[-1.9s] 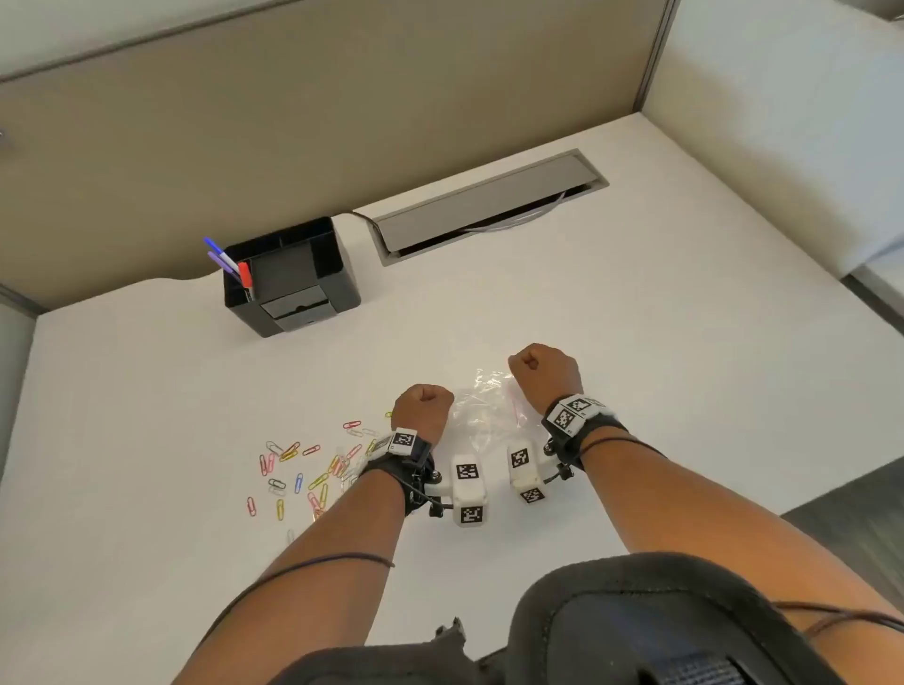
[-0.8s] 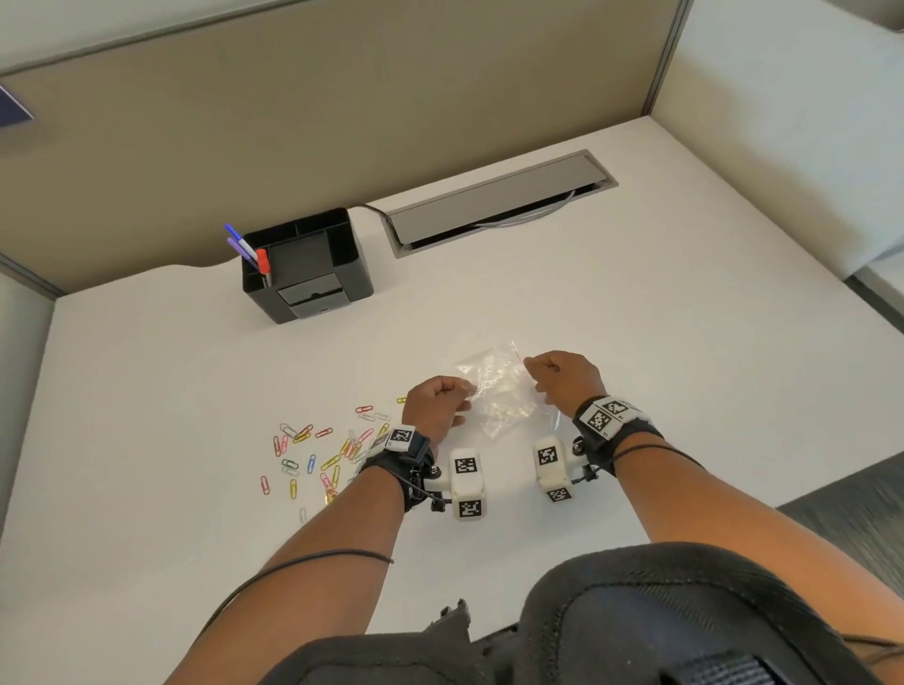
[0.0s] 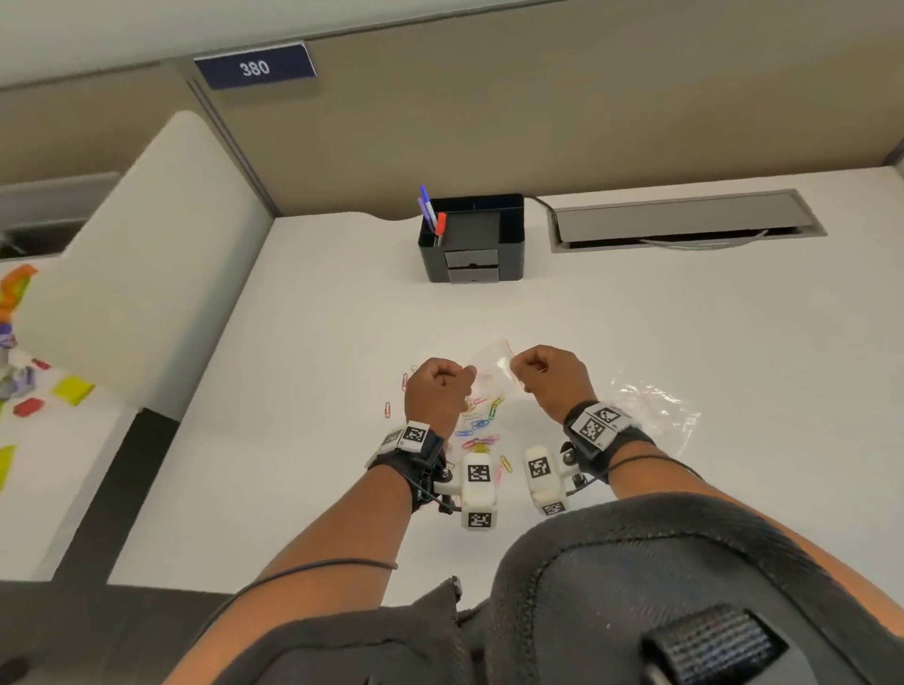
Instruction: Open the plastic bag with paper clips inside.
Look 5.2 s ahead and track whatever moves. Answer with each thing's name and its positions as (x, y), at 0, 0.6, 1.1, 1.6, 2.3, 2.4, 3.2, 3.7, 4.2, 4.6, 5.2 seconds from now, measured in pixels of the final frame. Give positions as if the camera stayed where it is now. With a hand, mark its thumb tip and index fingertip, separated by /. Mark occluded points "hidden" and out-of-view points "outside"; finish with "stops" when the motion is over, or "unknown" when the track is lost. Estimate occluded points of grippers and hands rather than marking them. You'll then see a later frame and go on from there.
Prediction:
small clear plastic bag: (492, 367) (462, 385) (455, 409) (457, 418) (451, 417) (454, 419) (457, 413) (455, 411) (453, 397) stops
left hand: (470, 369)/(462, 376) (451, 400)/(458, 401) (446, 403)/(451, 408) (450, 417)/(447, 425) (451, 419)/(448, 419) (448, 417)/(450, 418) (455, 410)/(456, 414) (448, 417)/(454, 419) (448, 409)/(453, 414) (441, 405)/(446, 413) (442, 401)/(452, 407)
right hand: (514, 362)/(515, 369) (456, 414)/(466, 418) (454, 415)/(458, 419) (464, 415)/(464, 427) (455, 421)/(454, 429) (458, 420)/(457, 422) (463, 411)/(461, 418) (460, 419)/(469, 426) (460, 402)/(464, 411) (462, 402)/(465, 412) (463, 394)/(466, 406)

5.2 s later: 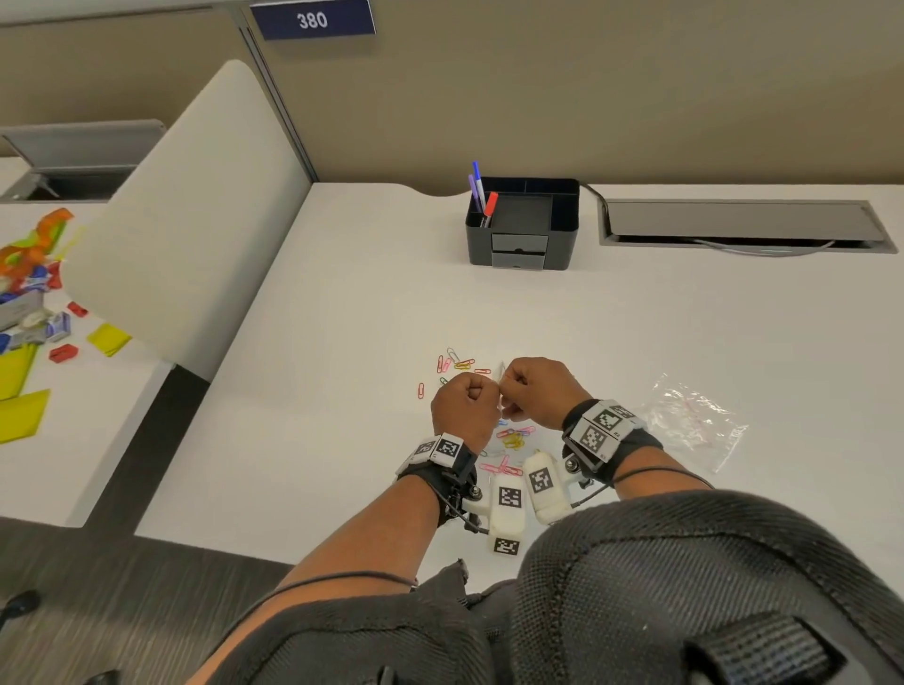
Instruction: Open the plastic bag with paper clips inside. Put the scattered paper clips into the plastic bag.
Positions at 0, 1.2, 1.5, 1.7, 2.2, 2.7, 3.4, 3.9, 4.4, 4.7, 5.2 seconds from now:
small clear plastic bag: (500, 386) (500, 387) (506, 383) (510, 388) (510, 399) (507, 401) (507, 417) (497, 423) (478, 438) (478, 442) (450, 431)
left hand: (490, 388)/(498, 395) (495, 396)/(500, 402) (508, 384)/(511, 390) (512, 382)/(512, 389) (502, 397)/(510, 408) (503, 388)/(506, 397) (490, 408)/(493, 413) (488, 448)/(477, 398) (491, 456)/(479, 422) (496, 453)/(485, 428) (466, 442)/(458, 419)
right hand: (509, 383)/(511, 396) (513, 391)/(516, 398) (509, 386)/(508, 388) (514, 382)/(512, 384) (517, 392)/(521, 405) (508, 389)/(511, 395) (526, 420)/(526, 426) (515, 415)/(507, 425) (504, 424)/(501, 436) (493, 419)/(497, 434) (488, 453)/(493, 415)

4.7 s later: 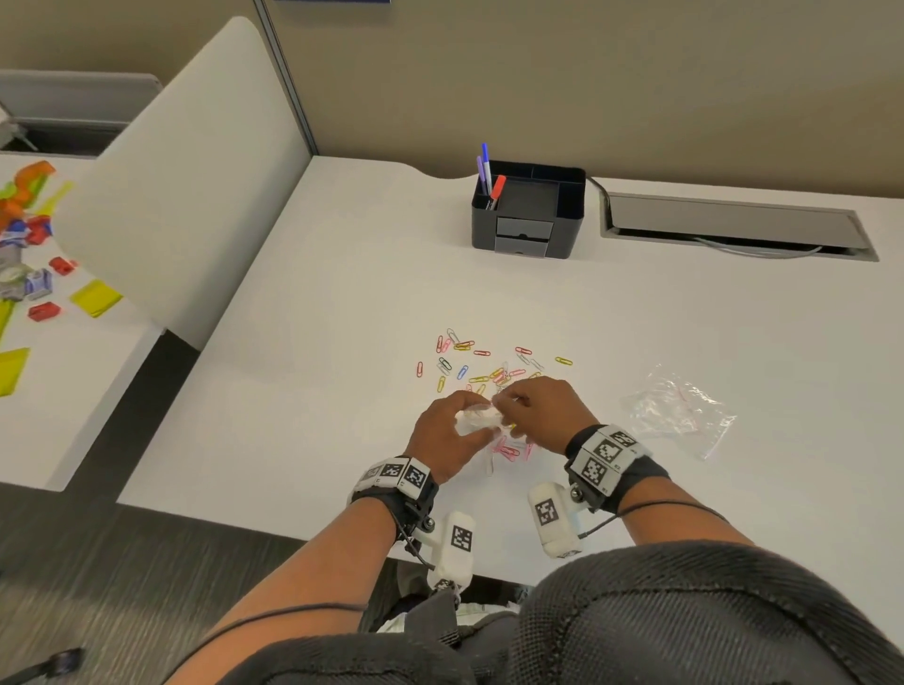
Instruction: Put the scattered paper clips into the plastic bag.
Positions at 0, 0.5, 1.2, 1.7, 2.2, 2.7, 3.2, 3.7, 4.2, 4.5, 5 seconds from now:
small clear plastic bag: (480, 419) (451, 408) (439, 378) (456, 377) (483, 387) (487, 398) (485, 399) (447, 397) (422, 400) (419, 397) (421, 382)
bunch of colored paper clips: (487, 380) (487, 380) (466, 391) (483, 336) (482, 333) (488, 344) (448, 328) (448, 328) (419, 337) (408, 328) (398, 291)
left hand: (497, 430)/(487, 406) (467, 419)/(459, 397) (458, 389)/(447, 375) (471, 389)/(461, 360) (490, 397)/(486, 368) (501, 405)/(489, 374) (501, 403)/(486, 371) (461, 408)/(453, 382) (436, 410)/(428, 385) (432, 408)/(427, 382) (430, 396)/(429, 369)
right hand: (497, 396)/(499, 412) (486, 433)/(491, 396) (482, 399)/(480, 399) (489, 358)/(486, 359) (487, 365)/(485, 367) (506, 372)/(489, 371) (493, 370)/(485, 371) (510, 437)/(552, 396) (476, 403)/(491, 373) (464, 407)/(472, 381) (479, 395)/(478, 389)

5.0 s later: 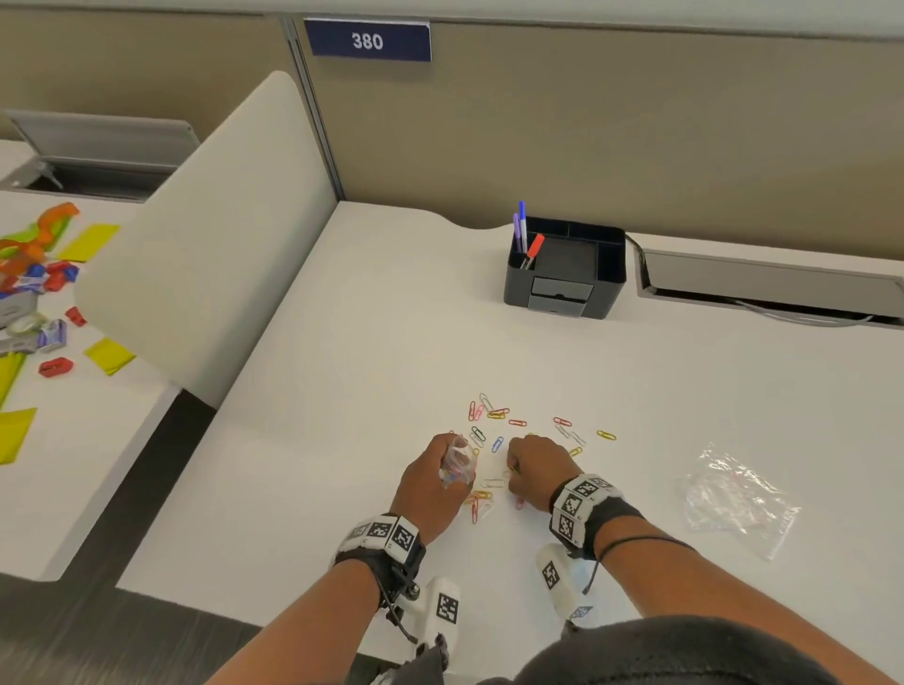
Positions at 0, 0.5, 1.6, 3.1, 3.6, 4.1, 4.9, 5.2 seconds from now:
small clear plastic bag: (458, 460) (465, 463) (427, 467) (483, 459) (490, 466) (476, 459) (429, 454) (410, 454)
bunch of colored paper clips: (503, 455) (508, 437) (486, 456) (507, 453) (505, 440) (513, 457) (481, 416) (451, 444)
left hand: (467, 477)/(466, 446) (479, 482)/(473, 441) (443, 482)/(431, 450) (504, 468)/(489, 437) (514, 472)/(500, 442) (499, 467)/(482, 440) (449, 458)/(437, 436) (431, 456)/(418, 435)
right hand: (517, 473)/(517, 466) (500, 435)/(488, 430) (485, 479)/(483, 474) (514, 426)/(496, 429) (497, 445)/(494, 444) (537, 416)/(527, 412) (494, 411)/(498, 401) (441, 447)/(453, 433)

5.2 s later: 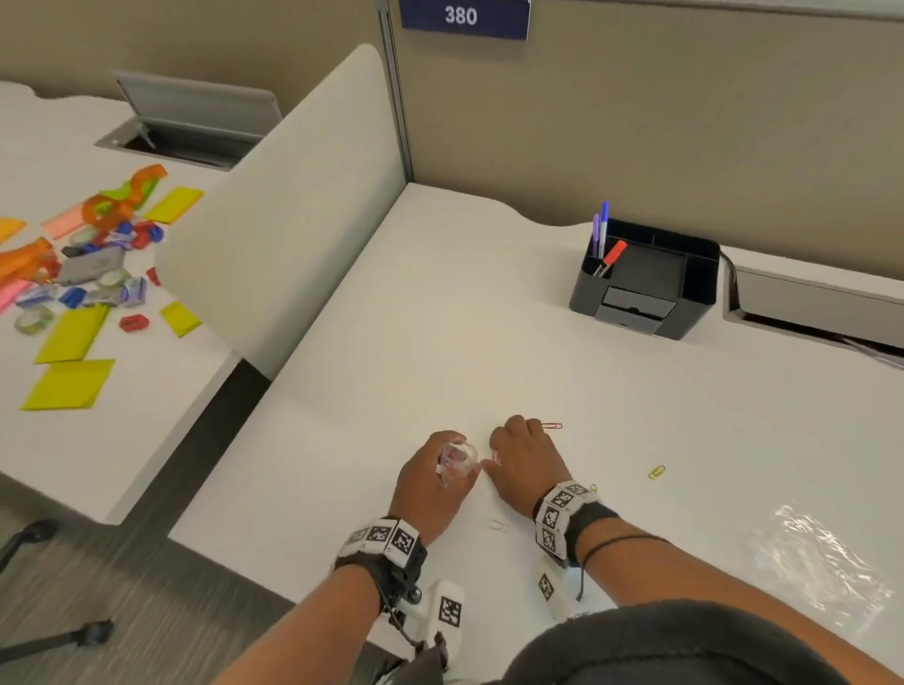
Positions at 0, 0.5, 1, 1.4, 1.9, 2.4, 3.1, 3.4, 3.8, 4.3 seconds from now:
small clear plastic bag: (455, 460) (488, 479) (494, 501) (504, 482) (514, 487) (516, 495) (486, 486) (474, 480) (483, 480) (493, 489)
bunch of colored paper clips: (497, 455) (548, 485) (538, 508) (555, 505) (556, 533) (556, 533) (544, 511) (536, 499) (534, 500) (551, 516)
left hand: (476, 467)/(465, 443) (508, 482)/(494, 458) (517, 501)/(501, 478) (524, 491)/(512, 463) (536, 500)/(523, 463) (539, 506)/(522, 466) (507, 497)/(492, 465) (496, 488)/(482, 456) (505, 490)/(492, 458) (514, 502)/(500, 466)
right hand: (486, 456)/(499, 443) (548, 497)/(557, 485) (549, 509)/(544, 498) (568, 492)/(565, 496) (536, 470)/(523, 465) (522, 475)/(523, 481) (543, 534)/(543, 485) (544, 510)/(545, 494) (548, 505)/(550, 509) (537, 468)/(535, 463)

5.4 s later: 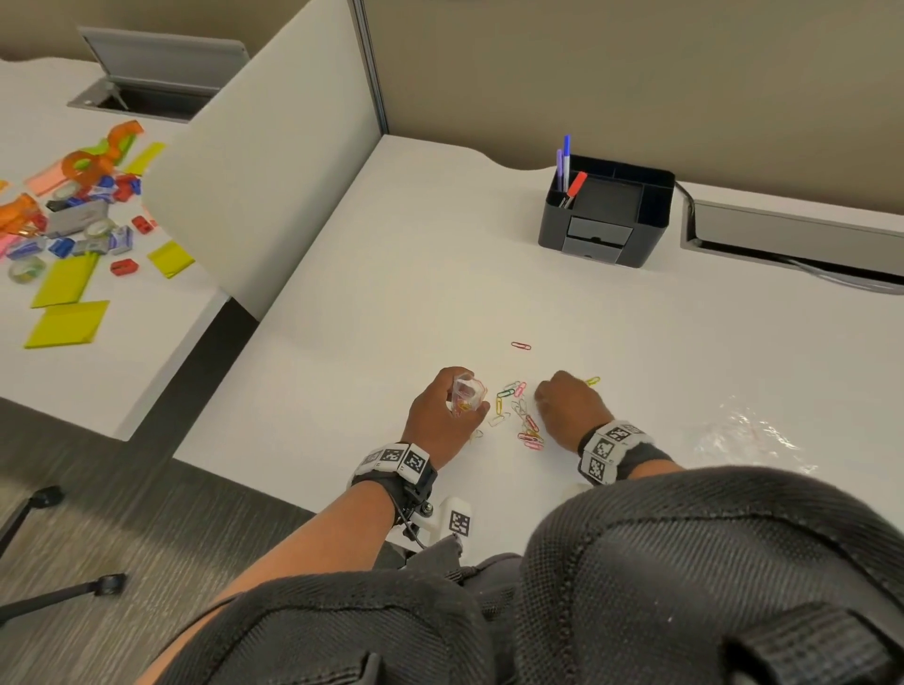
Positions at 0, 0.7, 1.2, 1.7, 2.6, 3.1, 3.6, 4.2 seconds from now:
small clear plastic bag: (466, 395) (446, 392) (453, 389) (465, 393) (488, 388) (477, 391) (467, 389) (436, 389)
bunch of colored paper clips: (520, 415) (499, 403) (495, 397) (515, 403) (527, 424) (527, 424) (511, 401) (476, 394)
left hand: (485, 404)/(472, 376) (466, 400)/(453, 374) (471, 397)/(458, 371) (484, 402)/(470, 374) (509, 395)/(493, 366) (498, 401)/(484, 374) (488, 398)/(474, 370) (454, 393)/(443, 369)
right hand: (551, 393)/(546, 396) (491, 421)/(513, 392) (508, 410)/(508, 409) (534, 400)/(530, 394) (497, 367)/(488, 364) (532, 431)/(544, 391) (513, 422)/(511, 398) (508, 403)/(486, 388)

